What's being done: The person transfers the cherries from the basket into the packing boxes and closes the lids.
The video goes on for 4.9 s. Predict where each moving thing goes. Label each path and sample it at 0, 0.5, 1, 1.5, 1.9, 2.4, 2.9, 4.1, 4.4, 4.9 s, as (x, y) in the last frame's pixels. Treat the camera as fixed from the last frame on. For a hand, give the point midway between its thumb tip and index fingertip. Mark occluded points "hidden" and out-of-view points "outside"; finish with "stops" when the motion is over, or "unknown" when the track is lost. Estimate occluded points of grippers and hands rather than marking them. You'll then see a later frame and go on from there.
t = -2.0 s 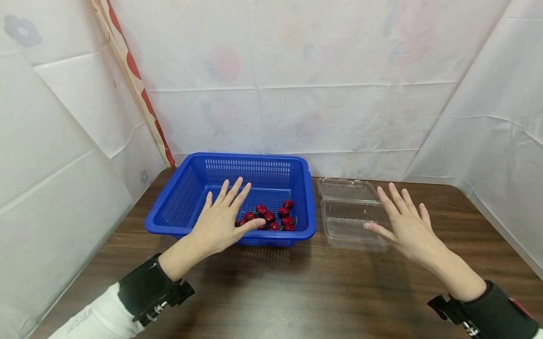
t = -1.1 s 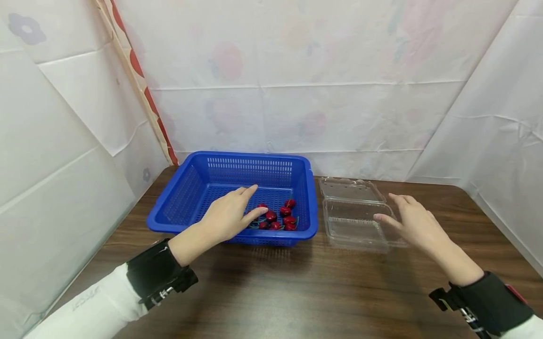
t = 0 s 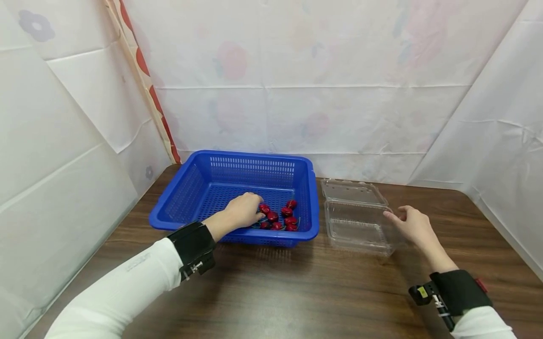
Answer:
clear plastic clamshell box: (359, 217) (359, 217) (358, 220) (356, 225) (356, 226) stops
pair of red cherries: (263, 211) (263, 211) (263, 211) (260, 214) (262, 213) (266, 203) (289, 195) (350, 231) (356, 237) (358, 246)
left hand: (257, 210) (254, 214) (251, 215) (248, 211) (242, 207) (245, 206) (266, 201) (331, 237) (338, 243) (338, 252)
right hand: (386, 211) (388, 216) (389, 223) (387, 231) (385, 235) (383, 238) stops

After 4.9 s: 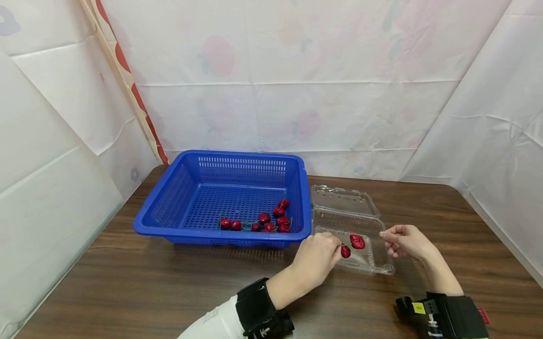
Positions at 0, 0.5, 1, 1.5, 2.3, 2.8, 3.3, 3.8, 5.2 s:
pair of red cherries: (351, 246) (350, 251) (343, 255) (344, 256) (338, 256) stops
left hand: (331, 253) (328, 255) (329, 257) (333, 260) (318, 223) (296, 206) (287, 209) (286, 223) (286, 228)

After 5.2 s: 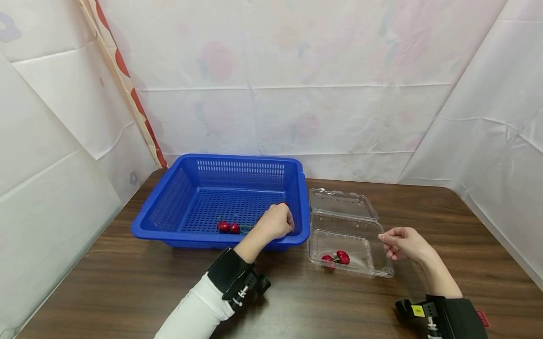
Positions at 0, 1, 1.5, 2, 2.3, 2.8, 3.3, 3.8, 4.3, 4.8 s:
pair of red cherries: (285, 226) (284, 225) (284, 219) (285, 209) (290, 207) (311, 210) (331, 219) (344, 229) (355, 247) (357, 252)
left hand: (285, 230) (281, 227) (280, 222) (282, 217) (289, 217) (311, 226) (329, 237) (341, 246) (351, 257) (350, 257)

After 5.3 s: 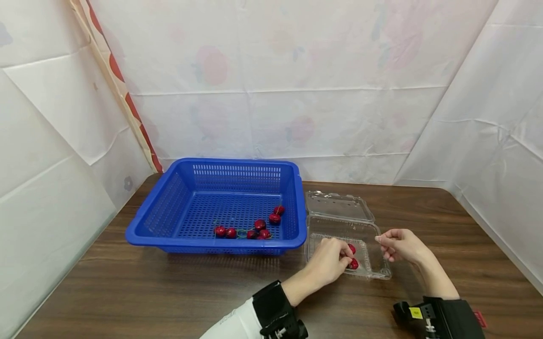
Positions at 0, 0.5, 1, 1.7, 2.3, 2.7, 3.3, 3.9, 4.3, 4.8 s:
left hand: (345, 260) (345, 262) (347, 259) (337, 237) (301, 214) (275, 211) (238, 223) (218, 224) (209, 223) (204, 220)

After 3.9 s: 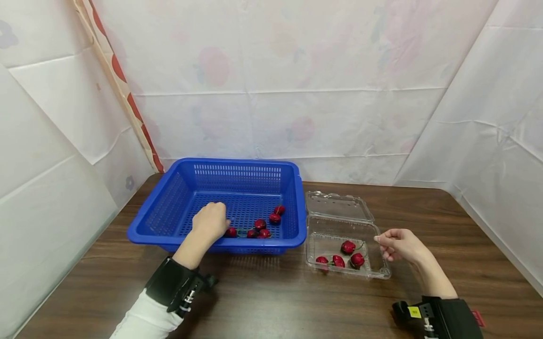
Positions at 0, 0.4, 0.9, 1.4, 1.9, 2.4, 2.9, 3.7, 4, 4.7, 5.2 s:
pair of red cherries: (221, 231) (221, 231) (221, 231) (223, 228) (233, 224) (247, 217) (261, 216) (294, 219) (306, 220) (331, 232) (338, 237)
left hand: (218, 224) (210, 222) (205, 220) (207, 219) (221, 216) (234, 210) (248, 212) (281, 219) (293, 221) (321, 239) (328, 246)

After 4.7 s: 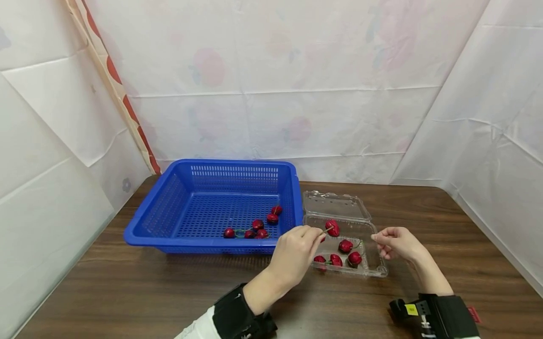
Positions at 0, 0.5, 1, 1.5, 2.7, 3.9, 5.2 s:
pair of red cherries: (328, 232) (335, 236) (333, 240) (331, 243) (329, 242) (323, 242) (323, 242)
left hand: (318, 239) (326, 245) (320, 251) (326, 254) (329, 257) (314, 235) (244, 215)

